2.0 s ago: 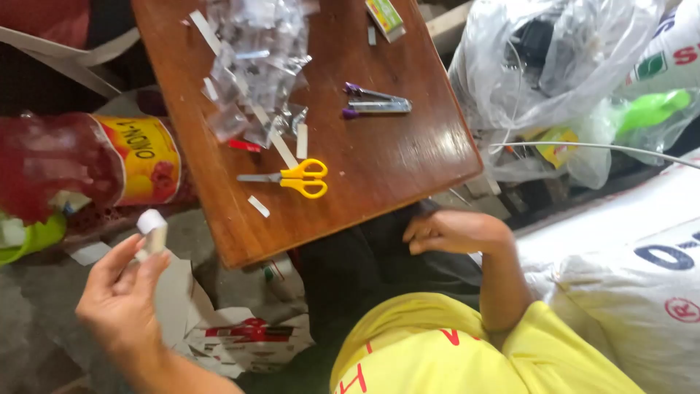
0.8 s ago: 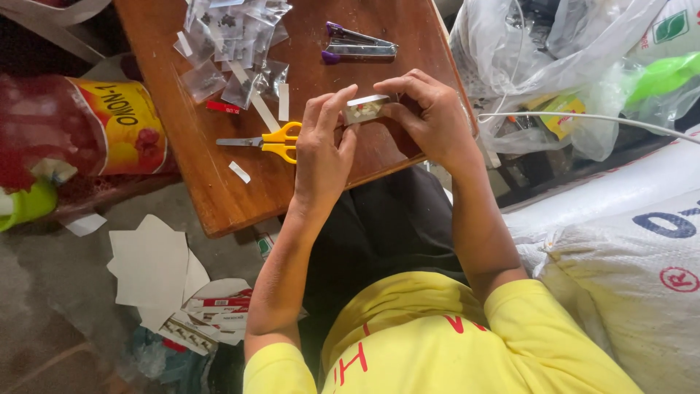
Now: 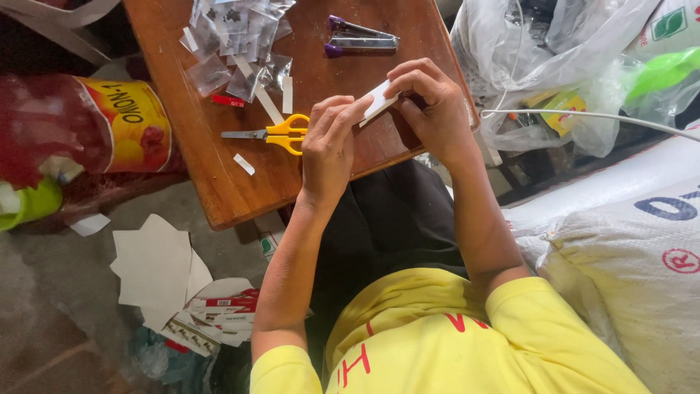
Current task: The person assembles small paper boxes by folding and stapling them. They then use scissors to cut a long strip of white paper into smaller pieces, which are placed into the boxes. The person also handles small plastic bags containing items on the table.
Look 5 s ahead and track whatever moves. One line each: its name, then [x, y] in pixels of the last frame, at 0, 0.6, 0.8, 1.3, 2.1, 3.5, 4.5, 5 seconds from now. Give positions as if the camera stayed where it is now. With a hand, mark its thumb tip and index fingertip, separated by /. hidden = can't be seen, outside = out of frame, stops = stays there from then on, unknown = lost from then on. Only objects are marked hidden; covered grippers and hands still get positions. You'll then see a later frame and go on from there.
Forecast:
small open cardboard box: [377, 102] [378, 86] [380, 92] [377, 96] [381, 106] [296, 100] stops
left hand: [359, 117]/[367, 100] [358, 105]/[364, 98] [357, 106]/[359, 90] [358, 111]/[356, 90] [366, 122]/[367, 99] [297, 125]/[278, 111] stops
right hand: [402, 100]/[390, 95] [406, 78]/[410, 61] [416, 78]/[403, 76] [397, 97]/[391, 86] [395, 107]/[389, 94] [371, 117]/[350, 128] [375, 122]/[360, 131] [384, 140]/[369, 139]

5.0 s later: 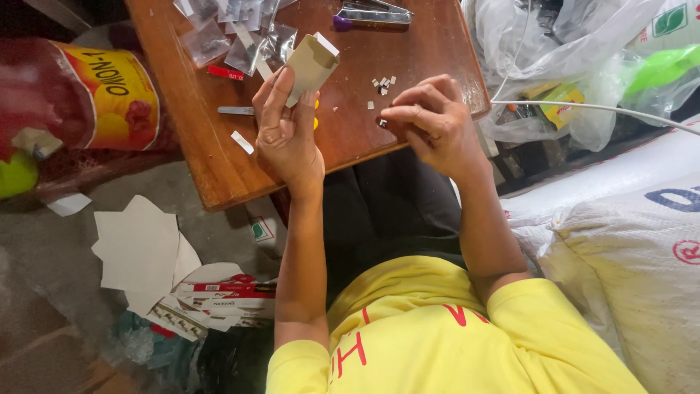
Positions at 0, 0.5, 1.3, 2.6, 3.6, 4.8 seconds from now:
small open cardboard box: [311, 65] [319, 103] [384, 180] [394, 168] [391, 170] [385, 168]
left hand: [310, 95]/[288, 78] [316, 129]/[297, 107] [371, 196]/[365, 167] [387, 180]/[383, 163] stops
right hand: [400, 117]/[384, 114] [383, 124]/[384, 120] [413, 110]/[388, 113] [389, 111]/[368, 92] [402, 107]/[388, 106] [398, 152]/[385, 157]

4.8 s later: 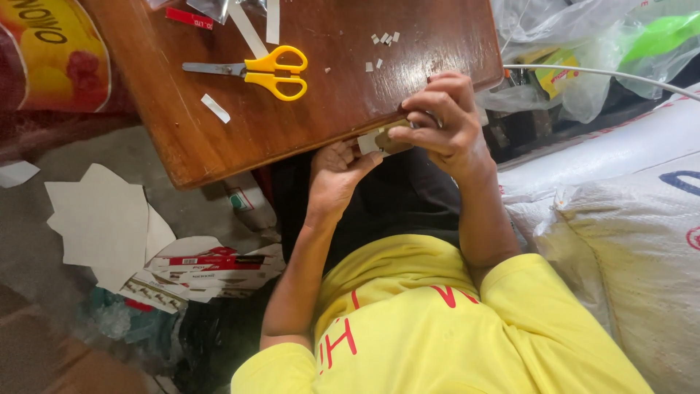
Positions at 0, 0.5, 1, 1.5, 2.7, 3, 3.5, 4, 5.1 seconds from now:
bunch of tiny paper pieces: [385, 39] [385, 39] [385, 39] [385, 39] [392, 48] stops
left hand: [383, 154]/[375, 136] [381, 155]/[372, 133] [377, 153]/[368, 133] [377, 149]/[362, 125] [378, 160]/[369, 133] [378, 160]/[366, 133] [381, 158]/[370, 131] [388, 155]/[379, 132] [385, 148]/[378, 127]
right hand: [405, 123]/[389, 129] [391, 79]/[383, 48] [388, 82]/[368, 67] [405, 118]/[385, 134] [415, 56]/[397, 49] [434, 49]/[408, 47] [433, 62]/[422, 47] [423, 52]/[401, 47] [385, 104]/[399, 44]

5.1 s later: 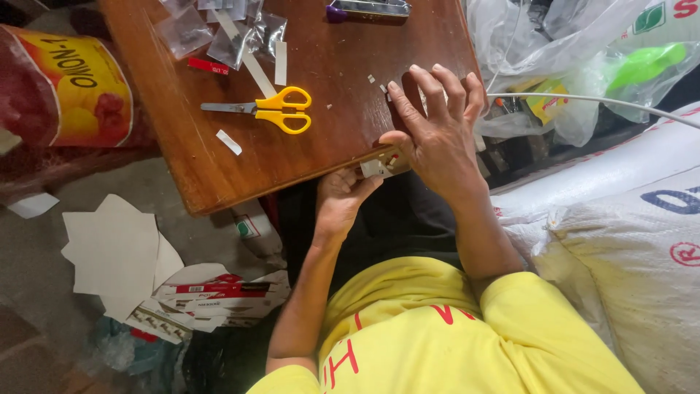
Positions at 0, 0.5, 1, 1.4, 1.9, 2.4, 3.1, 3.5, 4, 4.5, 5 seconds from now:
small open cardboard box: [384, 165] [381, 164] [377, 166] [371, 169] [371, 173] [346, 187] [338, 187] stops
bunch of tiny paper pieces: [385, 92] [381, 135] [377, 168] [370, 168] [370, 175] [346, 188] [340, 189] [333, 192] stops
left hand: [382, 176]/[374, 158] [378, 176]/[375, 157] [373, 182]/[362, 163] [369, 181]/[358, 161] [365, 188]/[354, 169] [341, 210]/[322, 172] [338, 208]/[316, 169] [336, 206]/[317, 168] [336, 207]/[314, 169] [329, 210]/[308, 172] [330, 213]/[307, 171]
right hand: [378, 138]/[389, 87] [389, 198]/[380, 163] [379, 99]/[375, 71] [376, 159]/[374, 107] [383, 149]/[378, 149] [386, 164]/[395, 156] [343, 179]/[330, 178] [346, 172]/[322, 187] [357, 167]/[330, 185] [359, 176]/[338, 197] [363, 176]/[337, 192]

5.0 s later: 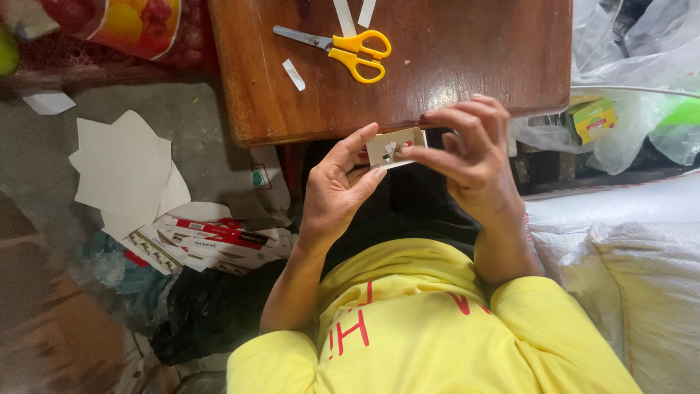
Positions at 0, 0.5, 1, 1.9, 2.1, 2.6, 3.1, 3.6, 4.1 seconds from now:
small open cardboard box: [396, 148] [344, 153] [162, 179] [174, 185] [198, 164] [200, 150] [200, 146] [195, 147] [190, 147]
yellow-handled scissors: [338, 48] [338, 48] [338, 48] [338, 48] [338, 48] [338, 48] [338, 48] [338, 48] [355, 84]
bunch of tiny paper pieces: [395, 150] [346, 154] [172, 176] [182, 186] [204, 165] [205, 154] hidden hidden hidden
left hand: [384, 173]/[372, 124] [336, 178]/[312, 131] [180, 198]/[134, 181] [188, 192]/[173, 194] [211, 169]/[195, 172] [212, 156]/[198, 156] [210, 163]/[191, 161] [177, 109]/[160, 104] [311, 86]/[303, 72]
right hand: [444, 139]/[406, 151] [449, 122]/[436, 111] [415, 77]/[403, 69] [441, 75]/[443, 96] unknown

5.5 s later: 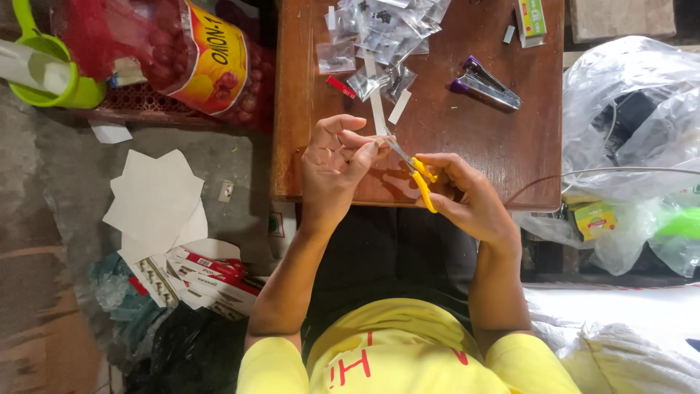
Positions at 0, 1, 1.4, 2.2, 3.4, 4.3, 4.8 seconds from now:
yellow-handled scissors: [415, 165] [412, 167] [410, 169] [406, 171] [405, 141] [331, 118] [368, 129]
short white paper strip: [383, 140] [383, 146] [379, 145] hidden [331, 141] stops
left hand: [375, 144]/[361, 121] [379, 151]/[369, 116] [378, 156]/[382, 123] [369, 164]/[374, 150] [329, 127]/[331, 118] [285, 119]/[265, 95] [273, 128]/[260, 106]
right hand: [422, 200]/[416, 158] [422, 198]/[411, 164] [425, 197]/[413, 166] [425, 191]/[411, 171] [413, 164]/[413, 136] [331, 136]/[341, 124] [367, 151]/[366, 141]

